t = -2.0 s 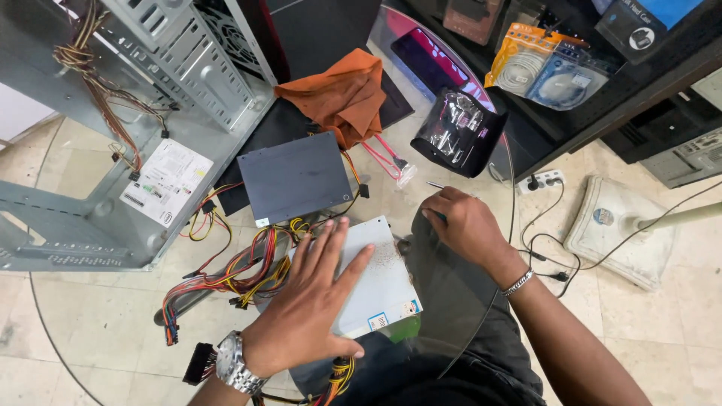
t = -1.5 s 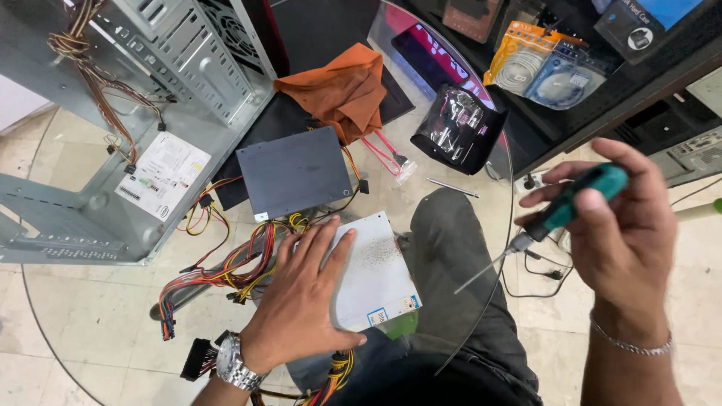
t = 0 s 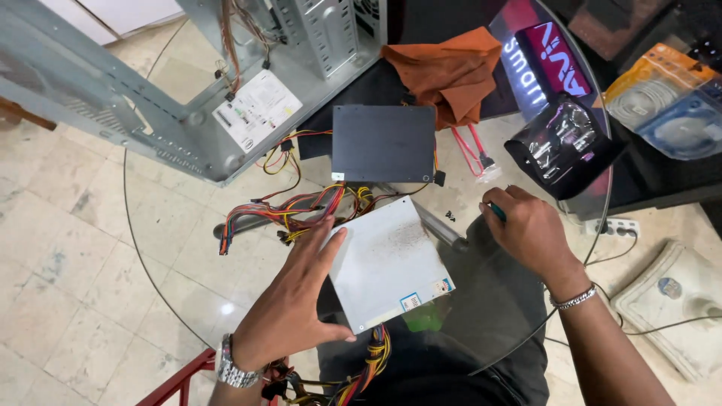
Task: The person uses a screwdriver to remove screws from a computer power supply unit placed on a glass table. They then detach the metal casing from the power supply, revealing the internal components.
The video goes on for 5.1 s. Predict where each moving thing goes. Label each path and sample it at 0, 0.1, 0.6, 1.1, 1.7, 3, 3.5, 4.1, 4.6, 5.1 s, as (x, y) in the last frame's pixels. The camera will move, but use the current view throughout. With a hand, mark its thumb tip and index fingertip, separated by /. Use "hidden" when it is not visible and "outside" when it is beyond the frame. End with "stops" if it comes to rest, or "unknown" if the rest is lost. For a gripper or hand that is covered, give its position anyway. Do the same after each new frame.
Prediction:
green-handled screwdriver: (496, 211) (496, 208) (406, 339) (372, 345) (290, 377) (337, 374) (347, 368) outside (346, 378) (338, 353)
silver power supply unit with cables: (386, 266) (386, 266) (371, 271) (362, 272) (336, 272) stops
silver metal power supply cover: (388, 264) (388, 263) (371, 269) (362, 270) (334, 270) stops
left hand: (355, 343)/(342, 230) (357, 342)/(341, 229) (365, 339)/(343, 255) (362, 340)/(335, 257) (314, 393)/(362, 332) (352, 389)/(347, 346) (366, 385)/(353, 350) (351, 404)/(357, 371) (359, 386)/(361, 342) (357, 373)/(332, 333)
right hand: (488, 208)/(491, 205) (483, 212)/(485, 194) (421, 363)/(440, 323) (381, 368)/(377, 332) outside outside/(318, 372) outside/(323, 384) outside outside/(309, 394) outside/(289, 382)

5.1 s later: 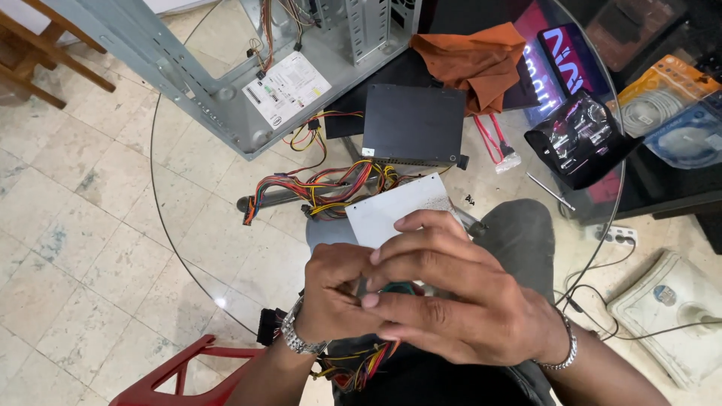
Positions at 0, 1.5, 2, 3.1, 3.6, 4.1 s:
green-handled screwdriver: (395, 293) (378, 291) (442, 257) (557, 255) (560, 249) (525, 255)
left hand: (406, 318)/(377, 286) (399, 314)/(377, 296) (392, 298)/(390, 289) (475, 213)/(474, 223) (503, 207)/(494, 200) (422, 289)/(356, 235)
right hand: (386, 351)/(364, 304) (403, 326)/(369, 290) (476, 280)/(471, 236) (584, 262)/(593, 246) (576, 254)/(581, 242) (530, 278)/(546, 251)

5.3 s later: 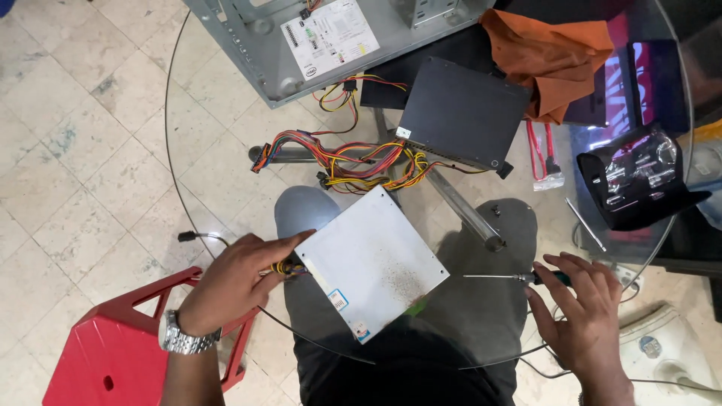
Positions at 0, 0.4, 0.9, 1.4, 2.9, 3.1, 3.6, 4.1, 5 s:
green-handled screwdriver: (528, 277) (545, 282) stops
silver power supply unit with cables: (372, 265) (360, 260) (348, 263) (333, 265) (313, 256) (315, 259) (342, 293) (349, 279) (309, 290)
silver metal power supply cover: (372, 264) (362, 259) (351, 262) (337, 263) (314, 254) (317, 256) (351, 267) (361, 260) (353, 279)
left hand: (285, 274)/(309, 233) (273, 251)/(246, 228) (305, 278)/(285, 238) (271, 264)/(232, 231) (265, 268)/(249, 229) (255, 263)/(252, 264) (270, 289)/(268, 304) (272, 275)/(266, 283) outside/(232, 252)
right hand: (529, 287)/(536, 273) (399, 344)/(383, 265) (372, 332)/(295, 254) (348, 336)/(283, 256) (333, 316)/(290, 238) (326, 323)/(320, 244) (367, 362)/(365, 251) (380, 341)/(335, 245) (338, 353)/(318, 223)

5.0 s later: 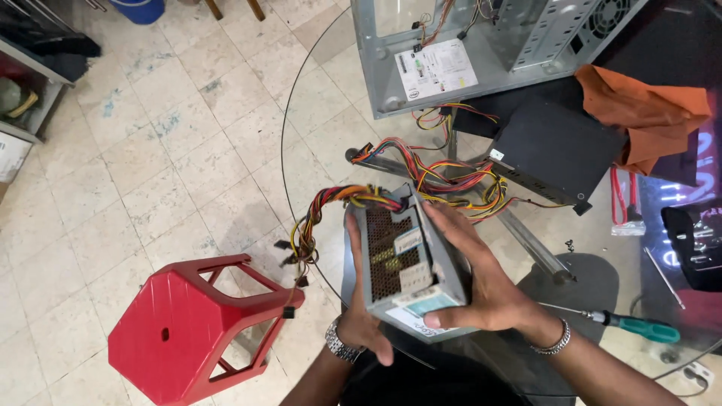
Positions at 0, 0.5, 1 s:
silver power supply unit with cables: (404, 265) (410, 270) (376, 278)
silver metal power supply cover: (442, 265) (444, 272) (471, 262)
left hand: (398, 349)/(346, 219) (407, 320)/(369, 209) (367, 309)/(346, 217)
right hand: (428, 321)/(426, 208) (429, 312)/(433, 208) (477, 307)/(483, 224)

